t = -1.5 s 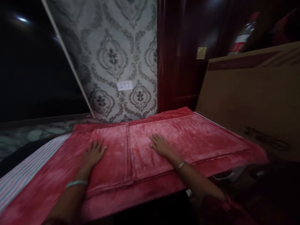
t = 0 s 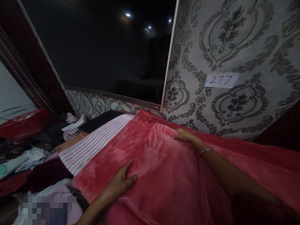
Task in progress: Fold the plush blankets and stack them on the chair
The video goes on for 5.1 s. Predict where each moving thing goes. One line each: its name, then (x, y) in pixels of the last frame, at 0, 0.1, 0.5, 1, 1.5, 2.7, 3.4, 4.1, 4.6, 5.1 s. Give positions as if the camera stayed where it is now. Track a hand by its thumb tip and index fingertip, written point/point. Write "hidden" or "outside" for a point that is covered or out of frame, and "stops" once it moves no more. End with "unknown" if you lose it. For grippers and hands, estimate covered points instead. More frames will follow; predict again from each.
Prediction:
pink plush blanket: (220, 184) (223, 184) (222, 187) (193, 190) (204, 203) (204, 203) (233, 191) (236, 196) (242, 194) (249, 198)
right hand: (172, 137)/(171, 136) (174, 135)/(172, 134) (172, 112)/(172, 108) (154, 138)/(155, 130) (175, 155)/(174, 145) outside outside outside outside unknown

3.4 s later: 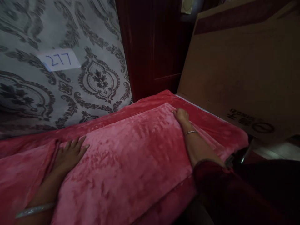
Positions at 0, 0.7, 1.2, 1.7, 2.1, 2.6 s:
pink plush blanket: (98, 175) (95, 181) (90, 180) (85, 185) (83, 189) outside
left hand: (85, 146)/(83, 138) (88, 142)/(86, 136) (87, 143)/(85, 136) (85, 144)/(84, 137) (92, 143)/(91, 139) (124, 136)/(128, 137)
right hand: (173, 112)/(176, 113) (189, 126)/(192, 125) (194, 130)/(197, 128) (213, 139)/(216, 140) (210, 145)/(211, 143) (183, 137)/(182, 117)

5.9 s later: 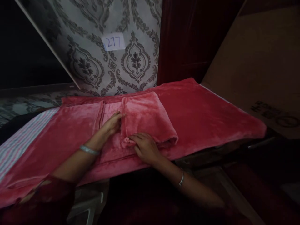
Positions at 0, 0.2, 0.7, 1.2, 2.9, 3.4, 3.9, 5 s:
pink plush blanket: (115, 129) (114, 125) (114, 123) (114, 124) (112, 117) (111, 120) (118, 127) (115, 131)
left hand: (127, 116)/(125, 111) (127, 132)/(125, 122) (127, 138)/(121, 120) (127, 144)/(122, 125) (155, 93)/(151, 95) (152, 94)/(152, 98) (134, 96)/(132, 99) (123, 96)/(123, 100)
right hand: (135, 145)/(127, 139) (134, 143)/(128, 137) (166, 150)/(161, 143) (173, 150)/(170, 144) unknown

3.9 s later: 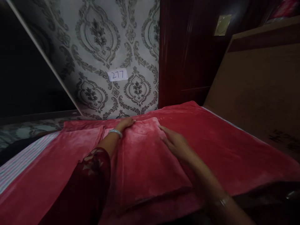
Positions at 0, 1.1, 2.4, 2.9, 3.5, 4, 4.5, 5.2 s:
pink plush blanket: (115, 159) (112, 161) (107, 165) (106, 166) (109, 162) stops
left hand: (136, 120)/(134, 123) (124, 121)/(125, 124) (126, 157)/(121, 142) (123, 139)/(117, 134) (125, 125)/(124, 125) (122, 127)/(123, 125) (137, 133)/(132, 127) (135, 141)/(132, 132)
right hand: (163, 135)/(159, 126) (150, 123)/(152, 119) (147, 160)/(148, 146) (147, 139)/(147, 129) (144, 126)/(147, 121) (144, 128)/(147, 123) stops

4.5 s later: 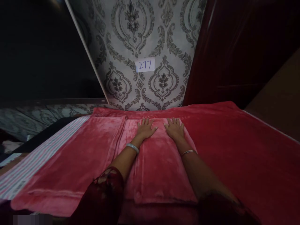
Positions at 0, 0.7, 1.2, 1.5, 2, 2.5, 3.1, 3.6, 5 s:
left hand: (157, 127)/(152, 121) (155, 136)/(152, 126) (166, 169)/(161, 145) (164, 176)/(159, 152) (162, 186)/(158, 158) (157, 198)/(153, 168) (157, 134)/(152, 123) (153, 125)/(148, 119) (153, 124)/(146, 118)
right hand: (165, 124)/(168, 119) (165, 124)/(168, 119) (168, 143)/(169, 132) (170, 151)/(170, 139) (170, 151)/(170, 140) (166, 168)/(164, 151) (167, 119)/(170, 113) (166, 124)/(169, 119) (167, 123)/(169, 118)

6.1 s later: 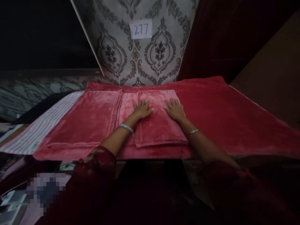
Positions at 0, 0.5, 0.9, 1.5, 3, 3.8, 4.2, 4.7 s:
left hand: (154, 110)/(149, 102) (157, 141)/(156, 124) (152, 146)/(153, 131) (140, 142)/(147, 137) (107, 140)/(102, 129) (107, 138)/(109, 141) (110, 141)/(111, 139) (110, 143)/(112, 144)
right hand: (165, 106)/(166, 101) (163, 129)/(163, 118) (164, 128)/(163, 120) (166, 141)/(160, 133) (142, 132)/(139, 122) stops

